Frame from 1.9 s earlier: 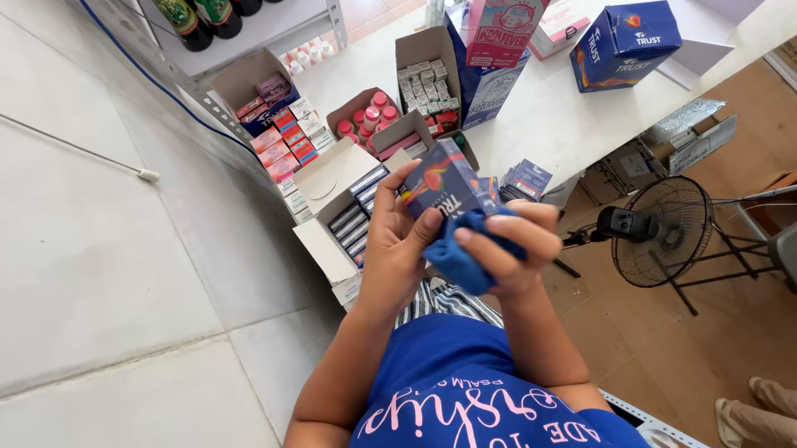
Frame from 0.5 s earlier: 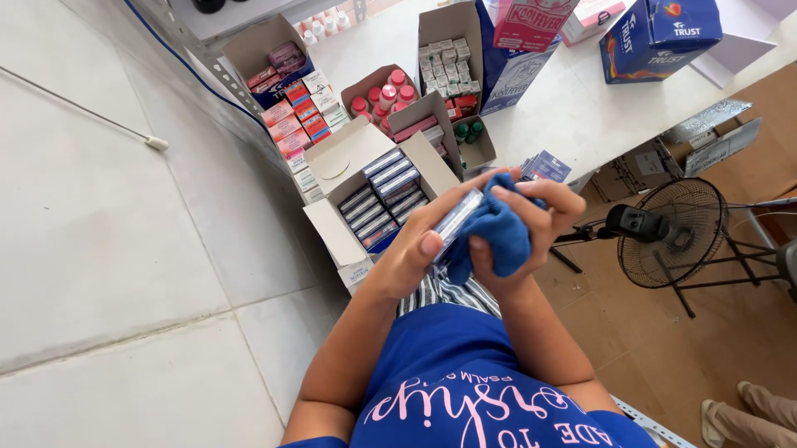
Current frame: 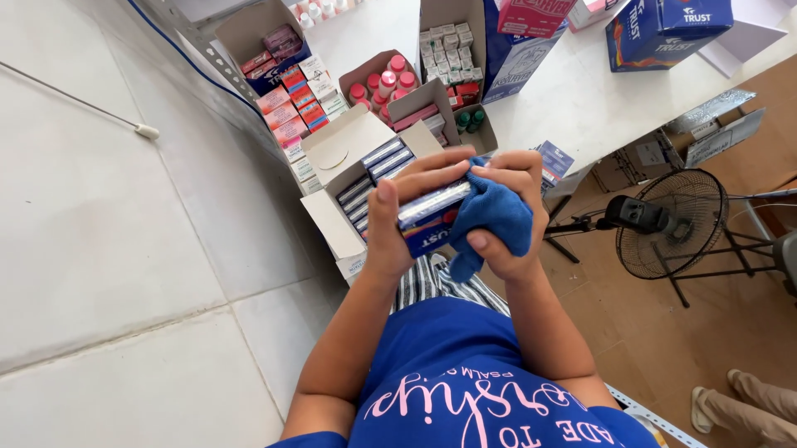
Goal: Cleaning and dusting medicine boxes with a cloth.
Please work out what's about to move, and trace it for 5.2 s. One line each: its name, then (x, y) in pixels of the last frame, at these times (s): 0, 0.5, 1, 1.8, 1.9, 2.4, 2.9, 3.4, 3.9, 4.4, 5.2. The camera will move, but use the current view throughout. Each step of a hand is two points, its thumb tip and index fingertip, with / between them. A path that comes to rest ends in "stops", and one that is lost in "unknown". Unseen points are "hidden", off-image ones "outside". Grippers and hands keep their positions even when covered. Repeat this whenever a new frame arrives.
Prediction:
blue cloth: (493, 219) (482, 174) (499, 151) (599, 166) (608, 171) (599, 184) (557, 175) (544, 190) (539, 235) (462, 257) (434, 261)
small blue Trust box: (433, 217) (437, 211) (414, 188) (407, 190) stops
small blue Trust box: (501, 162) (501, 162) (501, 162) (501, 162) (501, 162) (507, 162) (496, 166) (530, 146) (448, 215) (450, 221) (438, 205)
left hand: (375, 184)/(462, 170) (431, 214)/(433, 154) (409, 192)/(418, 167) (509, 197)/(510, 162) (513, 192)/(518, 158) (496, 172)/(510, 153) (484, 184)/(497, 164) (509, 180)/(517, 172) (409, 239)/(440, 186) (405, 242)/(474, 180) (385, 189)/(469, 160)
right hand: (474, 237)/(479, 171) (467, 183)/(472, 144) (493, 150)/(503, 125) (596, 155)/(608, 147) (611, 156)/(620, 150) (597, 168)/(605, 161) (553, 161)/(562, 150) (512, 206)/(550, 155) (517, 252)/(515, 178) (426, 264)/(446, 245) (404, 277)/(416, 254)

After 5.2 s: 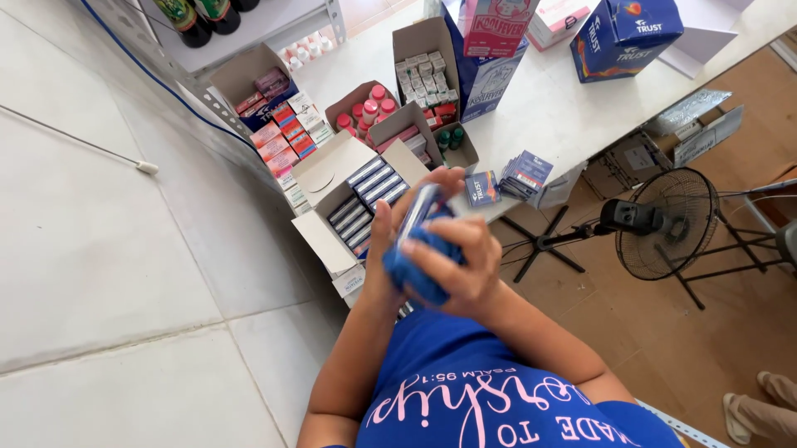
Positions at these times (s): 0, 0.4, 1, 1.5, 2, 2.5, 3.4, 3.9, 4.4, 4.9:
blue cloth: (420, 264) (472, 232) (444, 238) (544, 167) (485, 182) (485, 209) (468, 289) (492, 248) (417, 291) (452, 269)
small blue Trust box: (421, 214) (418, 240) (417, 221) (431, 210) (447, 197) (464, 184) (458, 245) (447, 282) (410, 239) (426, 271)
left hand: (369, 202)/(446, 172) (376, 231)/(450, 198) (401, 211)/(424, 221) (471, 212)/(475, 199) (439, 241)/(450, 222) (455, 197)/(474, 166) (444, 261)/(476, 171) (450, 278)/(482, 200) (382, 229)/(428, 172) (424, 234)/(472, 200)
right hand: (396, 283)/(401, 258) (445, 232)/(463, 215) (433, 246)/(454, 217) (557, 163)/(574, 136) (479, 173)/(493, 150) (455, 216)/(477, 183) (437, 280)/(463, 283) (476, 243)/(500, 201) (382, 339)/(399, 280) (417, 294)/(435, 248)

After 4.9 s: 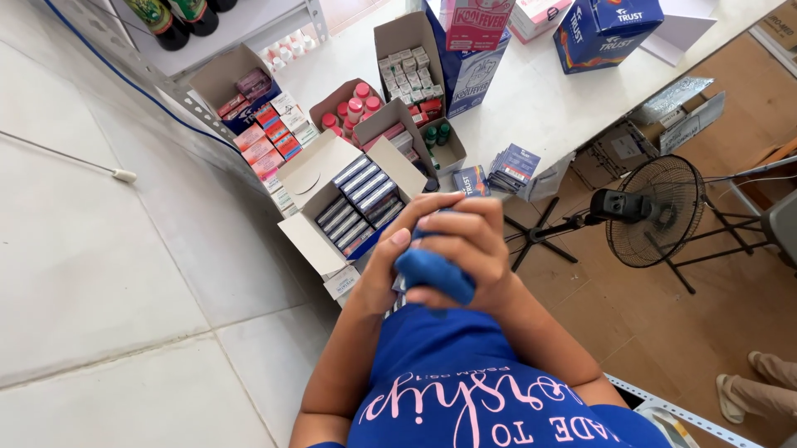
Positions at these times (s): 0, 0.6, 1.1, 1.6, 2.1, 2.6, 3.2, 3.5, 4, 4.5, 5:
blue cloth: (433, 269) (441, 265) (513, 240) (462, 270) (462, 271) (460, 206) (447, 202) (511, 160) (578, 158) (583, 147) (441, 193)
small blue Trust box: (406, 271) (393, 237) (447, 268) (442, 253) (406, 257) (361, 184) (406, 205) (391, 210) stops
small blue Trust box: (471, 182) (471, 182) (471, 182) (471, 182) (471, 182) (471, 182) (471, 182) (471, 182) (481, 171) (505, 180) (400, 185)
left hand: (403, 234)/(452, 198) (362, 218)/(386, 173) (456, 264)/(457, 190) (440, 249)/(467, 223) (376, 238)/(378, 221) (342, 173)/(329, 170) (415, 199)/(410, 176) (412, 185)/(405, 167) (480, 200)/(484, 172) (507, 204)/(501, 156) (402, 195)/(402, 159)
right hand: (399, 295)/(415, 248) (406, 302)/(424, 247) (499, 255)/(505, 203) (423, 292)/(450, 256) (444, 304)/(468, 234) (449, 213)/(461, 185) (437, 211)/(447, 180) (495, 170)/(511, 145) (565, 160)/(589, 139) (558, 153)/(611, 117) (436, 247)/(451, 172)

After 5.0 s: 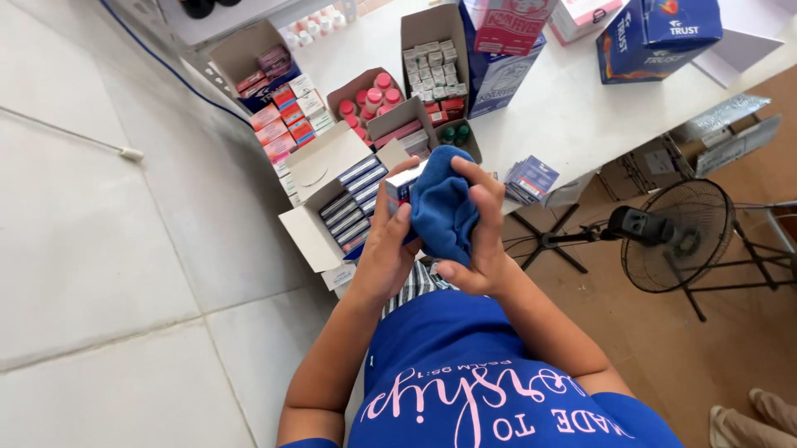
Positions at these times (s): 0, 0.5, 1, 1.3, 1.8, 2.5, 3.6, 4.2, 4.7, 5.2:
blue cloth: (443, 208) (424, 232) (469, 230) (459, 266) (458, 243) (424, 278) (488, 227) (432, 283) (423, 274) (434, 319)
small blue Trust box: (403, 190) (387, 201) (391, 225) (384, 251) (410, 243) (407, 228) (427, 255) (425, 252) (413, 258) (402, 264)
left hand: (403, 203)/(409, 163) (407, 223)/(390, 173) (410, 277)/(393, 183) (426, 287)/(404, 214) (437, 260)/(410, 213) (374, 262)/(382, 188) (403, 284)/(428, 211) (377, 274)/(452, 206) (396, 276)/(445, 251) (378, 230)/(425, 232)
right hand: (431, 262)/(456, 188) (398, 310)/(438, 203) (476, 240)/(545, 216) (491, 284)/(492, 178) (463, 244)/(486, 240) (433, 278)/(437, 294) (477, 237)/(503, 219) (399, 291)/(422, 299) (405, 280)/(421, 258) (406, 353)/(451, 303)

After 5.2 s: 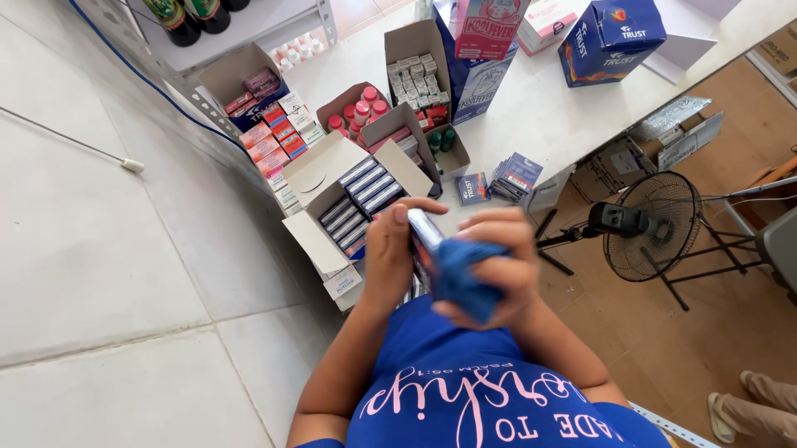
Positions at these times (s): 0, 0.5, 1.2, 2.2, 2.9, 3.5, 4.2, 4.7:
blue cloth: (467, 274) (434, 244) (454, 250) (483, 194) (441, 236) (439, 240) (444, 251) (440, 242)
small blue Trust box: (425, 239) (409, 247) (426, 217) (387, 209) (385, 217) (398, 208) (416, 202) (415, 207)
left hand: (400, 208)/(439, 213) (379, 208)/(460, 192) (365, 187)/(445, 171) (389, 207)/(393, 175) (385, 223)/(392, 201) (398, 214)/(402, 186) (421, 209)/(409, 190) (410, 221)/(396, 201)
right hand: (443, 309)/(482, 257) (417, 271)/(431, 245) (442, 240)/(450, 256) (486, 182)/(483, 176) (431, 231)/(418, 196) (434, 240)/(419, 212) (432, 248)/(419, 220) (434, 244)/(418, 208)

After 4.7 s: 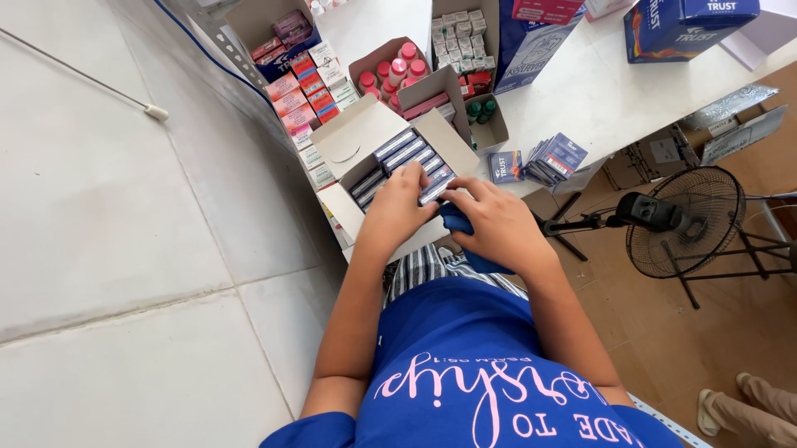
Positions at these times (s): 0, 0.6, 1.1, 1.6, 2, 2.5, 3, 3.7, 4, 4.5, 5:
blue cloth: (463, 231) (491, 222) (600, 169) (610, 177) (578, 157) (563, 172) (494, 225) (482, 260) (515, 214) (496, 224) (481, 244)
small blue Trust box: (506, 167) (506, 167) (506, 167) (505, 167) (533, 170) (503, 189) (460, 223) (495, 209) (467, 237) (466, 268) (462, 159)
left hand: (431, 204)/(418, 181) (424, 210)/(402, 193) (523, 202)/(525, 175) (498, 186)/(505, 155) (532, 167)/(542, 143) (494, 191)/(506, 160) (438, 220)/(502, 188) (466, 188)/(540, 200) (456, 194)/(502, 183) (474, 242)/(458, 229) (425, 141)/(448, 118)
right hand: (456, 233)/(443, 193) (480, 218)/(464, 186) (600, 158)/(615, 136) (611, 159)/(623, 142) (569, 153)/(591, 131) (558, 176)/(577, 138) (465, 252)/(503, 226) (461, 291)/(490, 260) (502, 213)/(528, 198) (490, 231)/(494, 200) (459, 257)/(476, 236)

